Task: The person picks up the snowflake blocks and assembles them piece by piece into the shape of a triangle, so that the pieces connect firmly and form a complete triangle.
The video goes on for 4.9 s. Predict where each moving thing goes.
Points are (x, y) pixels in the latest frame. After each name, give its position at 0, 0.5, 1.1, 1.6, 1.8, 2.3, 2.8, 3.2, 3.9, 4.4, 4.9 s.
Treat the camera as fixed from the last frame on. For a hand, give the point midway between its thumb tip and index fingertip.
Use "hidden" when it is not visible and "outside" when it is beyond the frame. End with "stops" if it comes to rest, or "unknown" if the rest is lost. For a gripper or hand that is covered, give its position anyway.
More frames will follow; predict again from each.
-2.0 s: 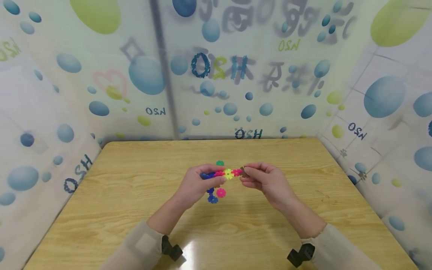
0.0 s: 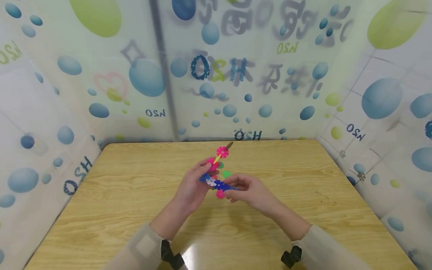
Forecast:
multicolored snowflake block assembly: (213, 173) (213, 181) (214, 182) (215, 187) (214, 187) (214, 187) (214, 188) (216, 189) (217, 189) (216, 190) (215, 192)
brown snowflake block: (229, 146) (211, 154) (217, 160) (220, 167) (220, 167) (221, 167) (220, 166) (222, 167) (224, 168) (223, 169) hidden
light green snowflake block: (226, 175) (226, 175) (226, 175) (226, 175) (225, 174) (236, 181) (238, 168) (234, 162) (233, 162) stops
left hand: (209, 162) (209, 160) (214, 170) (216, 170) (216, 170) (217, 171) (217, 168) (220, 170) stops
right hand: (220, 188) (224, 192) (225, 190) (225, 172) (224, 173) (234, 181) (233, 169) (232, 161) (228, 161) stops

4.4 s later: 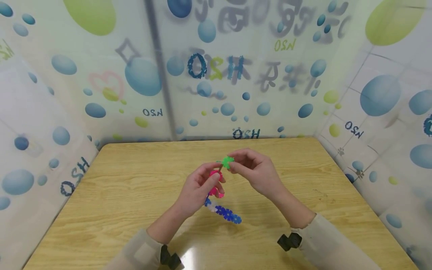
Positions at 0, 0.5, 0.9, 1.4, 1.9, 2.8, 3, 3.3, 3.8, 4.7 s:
multicolored snowflake block assembly: (214, 190) (213, 192) (213, 191) (212, 192) (212, 192) (205, 187) (204, 187) (205, 187) (209, 189) (213, 188)
light green snowflake block: (228, 162) (227, 163) (226, 165) (226, 165) (225, 165) (213, 158) (211, 157) (211, 157) (218, 162) (220, 163)
pink snowflake block: (220, 194) (220, 194) (220, 194) (220, 194) (220, 194) (220, 194) (218, 192) (226, 190) (230, 169) (230, 166)
left hand: (217, 170) (218, 171) (219, 172) (220, 172) (221, 172) (209, 163) (207, 162) (208, 162) (213, 164) (215, 165)
right hand: (225, 161) (225, 160) (223, 161) (223, 161) (223, 162) (216, 188) (215, 193) (222, 191) (228, 167) (228, 163)

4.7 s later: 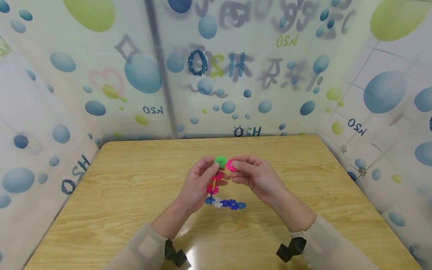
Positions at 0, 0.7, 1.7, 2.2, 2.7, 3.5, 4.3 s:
multicolored snowflake block assembly: (214, 187) (216, 187) (200, 186) (202, 186) (207, 188) (212, 189) (213, 188)
light green snowflake block: (221, 162) (219, 164) (195, 164) (199, 165) (204, 168) (210, 168) (208, 169)
pink snowflake block: (231, 165) (229, 167) (206, 164) (210, 165) (215, 168) (221, 169) (218, 167)
brown snowflake block: hidden hidden (213, 183) (223, 184) (232, 186) (230, 168) (225, 166)
left hand: (216, 163) (220, 164) (201, 164) (205, 164) (211, 167) (216, 168) (218, 166)
right hand: (229, 162) (226, 162) (210, 186) (221, 185) (230, 184) (229, 169) (224, 166)

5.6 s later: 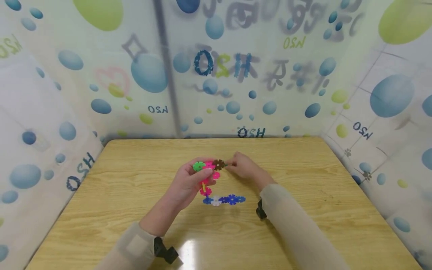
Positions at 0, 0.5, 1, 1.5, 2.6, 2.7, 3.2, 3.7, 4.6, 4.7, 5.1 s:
multicolored snowflake block assembly: (206, 187) (209, 187) (212, 189) (215, 190) (218, 193) (218, 193) (215, 193) (203, 191) (200, 191) (201, 192) (206, 191)
light green snowflake block: (198, 167) (202, 168) (207, 171) (208, 171) (210, 175) (210, 175) (208, 173) (192, 172) (189, 172) (190, 172) (195, 171)
pink snowflake block: (210, 166) (213, 167) (218, 170) (219, 170) (221, 173) (221, 173) (218, 173) (202, 171) (200, 170) (201, 170) (206, 170)
brown snowflake block: (219, 164) (223, 166) (228, 170) (230, 170) (230, 173) (230, 174) (228, 173) (212, 171) (210, 170) (211, 170) (216, 169)
teal green snowflake block: hidden (236, 177) (244, 184) (244, 173) (239, 174) (239, 174) (236, 174) (222, 172) (219, 170) (220, 170) (225, 169)
reddish pink snowflake block: (216, 175) (216, 175) (216, 175) (216, 175) (216, 175) (216, 175) (216, 175) (216, 175) (228, 179) (233, 180) (241, 177)
left hand: (210, 165) (214, 167) (220, 171) (222, 171) (225, 175) (226, 175) (222, 174) (207, 174) (204, 172) (205, 172) (210, 171)
right hand: (221, 166) (233, 181) (238, 186) (241, 170) (237, 171) (236, 171) (233, 170) (223, 178) (224, 179) (229, 181) (238, 177)

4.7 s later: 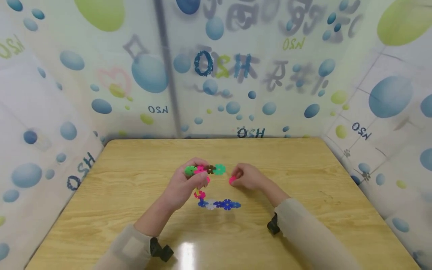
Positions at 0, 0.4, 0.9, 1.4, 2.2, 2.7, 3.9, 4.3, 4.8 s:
multicolored snowflake block assembly: (201, 191) (205, 191) (208, 192) (209, 192) (211, 191) (211, 192) (194, 190) (197, 190) (200, 190)
light green snowflake block: (190, 171) (195, 170) (198, 172) (199, 172) (199, 172) (199, 173) (180, 170) (183, 170) (188, 171)
pink snowflake block: (200, 170) (205, 169) (208, 170) (209, 170) (209, 172) (209, 173) (190, 170) (192, 170) (197, 170)
brown snowflake block: (211, 170) (216, 168) (218, 170) (219, 169) (219, 170) (218, 171) (199, 167) (202, 167) (206, 167)
teal green snowflake block: (220, 170) (224, 168) (227, 170) (228, 170) (228, 171) (227, 171) (208, 168) (211, 168) (215, 169)
reddish pink snowflake block: (232, 180) (240, 177) (238, 170) (239, 168) (237, 169) (234, 169) (218, 168) (221, 167) (224, 168)
pink snowflake block: (207, 180) hidden hidden hidden hidden hidden (207, 181) (227, 184) (231, 185)
left hand: (205, 172) (210, 171) (212, 172) (213, 172) (220, 169) (221, 170) (201, 168) (204, 167) (208, 168)
right hand: (228, 180) (237, 177) (239, 169) (238, 168) (236, 171) (234, 170) (204, 182) (225, 187) (227, 185)

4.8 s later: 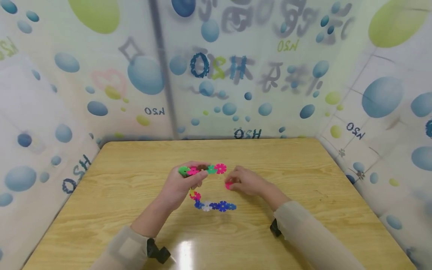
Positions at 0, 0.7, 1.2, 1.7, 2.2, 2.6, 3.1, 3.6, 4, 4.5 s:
multicolored snowflake block assembly: (196, 191) (199, 191) (201, 191) (201, 187) (206, 189) stops
brown snowflake block: (203, 168) (206, 168) (206, 166) (200, 158) (206, 161) (206, 161) (207, 162) (208, 162) (210, 165) (210, 166)
teal green snowflake block: (212, 170) (214, 170) (215, 168) (208, 159) (215, 161) (216, 162) (216, 163) (217, 164) stops
reddish pink snowflake block: (221, 169) (223, 168) (224, 166) (217, 156) (224, 159) (224, 159) (225, 161) (226, 162) (228, 163) (229, 164)
pink snowflake block: (228, 185) (241, 180) (240, 178) (245, 179) (239, 167) (237, 165) (236, 167) stops
left hand: (205, 169) (208, 169) (208, 167) (201, 160) (207, 163) stops
right hand: (224, 186) (237, 181) (237, 180) (241, 178) (237, 169) (234, 164) stops

